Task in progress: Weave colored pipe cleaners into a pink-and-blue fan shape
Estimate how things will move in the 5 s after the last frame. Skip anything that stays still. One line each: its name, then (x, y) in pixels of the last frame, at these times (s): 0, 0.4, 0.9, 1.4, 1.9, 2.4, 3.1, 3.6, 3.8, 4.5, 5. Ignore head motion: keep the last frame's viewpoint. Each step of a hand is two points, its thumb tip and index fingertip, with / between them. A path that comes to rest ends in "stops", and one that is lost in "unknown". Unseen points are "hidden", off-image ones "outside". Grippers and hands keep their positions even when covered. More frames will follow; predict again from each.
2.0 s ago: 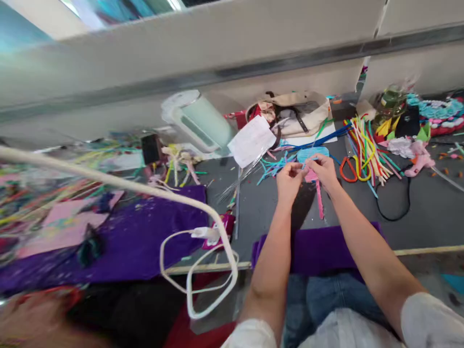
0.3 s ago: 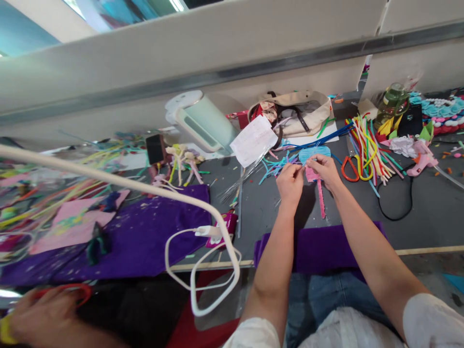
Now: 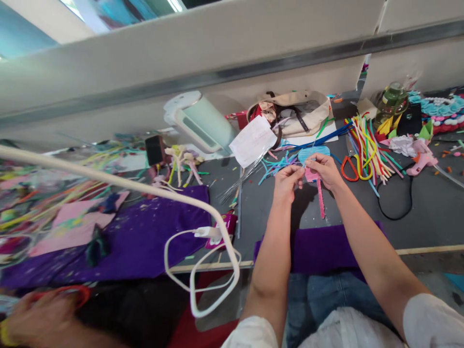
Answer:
thin silver wire stems: (303, 171) (304, 168) (303, 169) (302, 182) (306, 171) (301, 179) (304, 168) (303, 181) (305, 169) (302, 182) (305, 169)

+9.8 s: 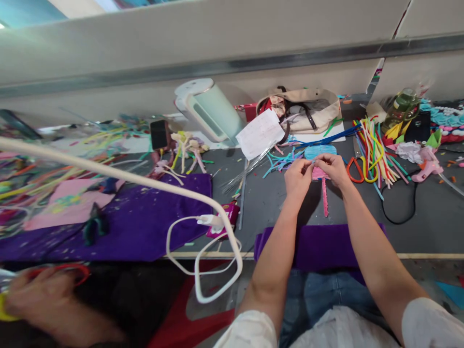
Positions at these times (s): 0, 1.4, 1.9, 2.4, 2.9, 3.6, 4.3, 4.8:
thin silver wire stems: (312, 164) (295, 175) (285, 181) (276, 179) (277, 178) (291, 173) (295, 170) (297, 166)
short light blue pipe cleaner: hidden hidden hidden hidden (295, 153) (318, 155) (326, 152) (316, 153)
left hand: (315, 165)/(314, 166) (290, 157)/(286, 148) (269, 160)/(268, 153) (256, 163)/(252, 159) (264, 158)/(259, 156) (294, 157)/(290, 153) (298, 157)/(297, 157) (300, 158)/(298, 158)
right hand: (316, 162)/(316, 165) (314, 172)/(308, 167) (312, 165)/(308, 163) (293, 159)/(293, 156) (296, 150)/(299, 153) (324, 148)/(330, 157) (329, 151)/(333, 158) (316, 150)/(319, 156)

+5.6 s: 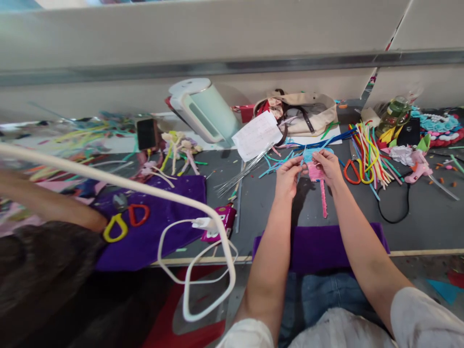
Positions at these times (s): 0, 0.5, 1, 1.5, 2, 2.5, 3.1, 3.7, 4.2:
short light blue pipe cleaner: (308, 157) (303, 158) stops
right hand: (312, 153)/(317, 160) (305, 155)/(311, 163) (303, 156)/(307, 162) stops

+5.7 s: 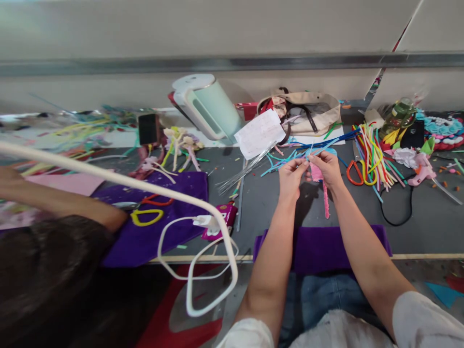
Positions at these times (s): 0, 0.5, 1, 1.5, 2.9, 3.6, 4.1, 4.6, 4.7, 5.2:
thin silver wire stems: (307, 161) (304, 184) (305, 184) (306, 162) (306, 161) (303, 162) (305, 168) (305, 161) (305, 161) (304, 176)

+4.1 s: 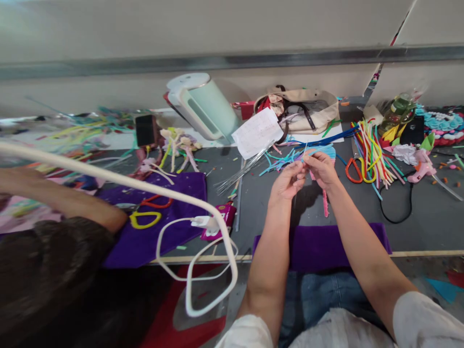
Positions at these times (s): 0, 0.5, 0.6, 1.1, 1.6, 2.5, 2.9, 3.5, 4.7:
left hand: (308, 163)/(303, 167) (305, 161)/(307, 166) (305, 160)/(306, 165) (310, 163)/(306, 166) (308, 160)/(307, 166) (311, 163)/(309, 168) (314, 163)/(309, 167) (313, 165)/(311, 171) (311, 165)/(306, 169)

